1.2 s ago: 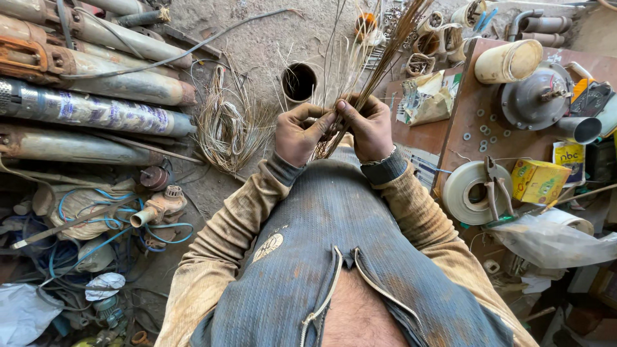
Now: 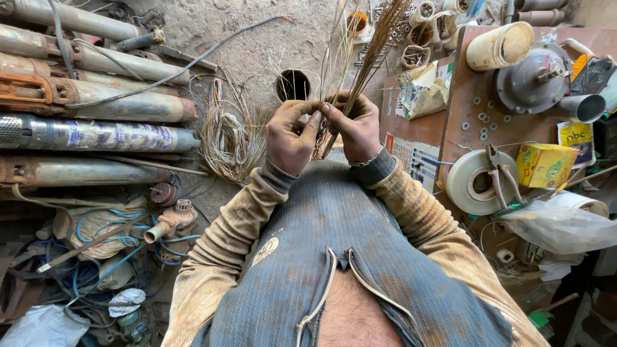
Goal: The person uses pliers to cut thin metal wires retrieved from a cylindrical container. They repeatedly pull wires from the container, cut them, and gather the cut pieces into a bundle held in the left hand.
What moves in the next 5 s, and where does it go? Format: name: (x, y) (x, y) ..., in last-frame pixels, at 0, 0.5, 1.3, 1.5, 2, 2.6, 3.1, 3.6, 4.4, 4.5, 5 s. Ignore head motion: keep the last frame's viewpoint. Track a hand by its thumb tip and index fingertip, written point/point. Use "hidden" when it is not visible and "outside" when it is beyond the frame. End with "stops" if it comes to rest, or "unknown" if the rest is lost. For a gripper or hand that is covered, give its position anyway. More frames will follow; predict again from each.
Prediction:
left hand: (317, 116)/(318, 102) (315, 109)/(322, 97) (318, 103)/(324, 85) (318, 99)/(315, 83) (317, 99)/(317, 87) (323, 104)/(321, 94) (326, 104)/(320, 94) (329, 108)/(322, 94) (333, 101)/(336, 94) (333, 100)/(336, 96) (327, 95)/(328, 86)
right hand: (329, 109)/(333, 99) (324, 113)/(326, 103) (335, 104)/(329, 100) (339, 104)/(331, 97) (341, 105)/(333, 95) (340, 108)/(338, 95) (341, 108)/(336, 100) (341, 107)/(339, 97) (335, 113)/(332, 108) (338, 114)/(332, 106) (353, 99)/(350, 82)

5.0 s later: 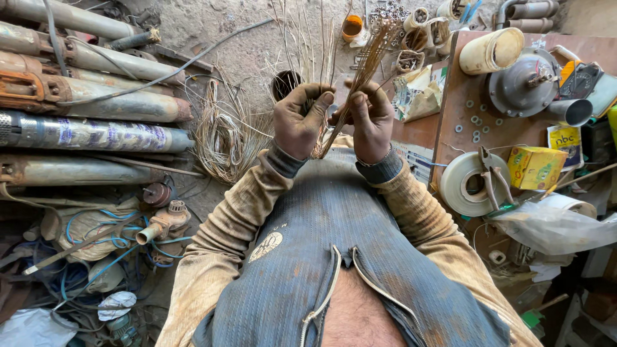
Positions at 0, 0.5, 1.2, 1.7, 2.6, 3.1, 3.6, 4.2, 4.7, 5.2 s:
bundle of thin metal wires: (347, 96) (336, 94) (333, 96) (333, 95) (336, 95) (336, 96) (332, 87) (328, 92) (320, 92) (323, 84)
left hand: (329, 96)/(331, 88) (333, 92)/(336, 78) (329, 89)/(331, 81) (318, 89)/(322, 66) (330, 94)/(332, 86) (336, 94)/(338, 86) (326, 90)/(330, 86) (315, 77)/(314, 69) (303, 83)/(316, 72) (326, 89)/(329, 83)
right hand: (355, 101)/(352, 84) (340, 104)/(338, 90) (343, 104)/(341, 97) (345, 102)/(342, 94) (339, 106)/(343, 97) (342, 105)/(341, 93) (342, 104)/(343, 94) (337, 92)/(334, 85) (332, 100)/(329, 92) (337, 99)/(333, 88)

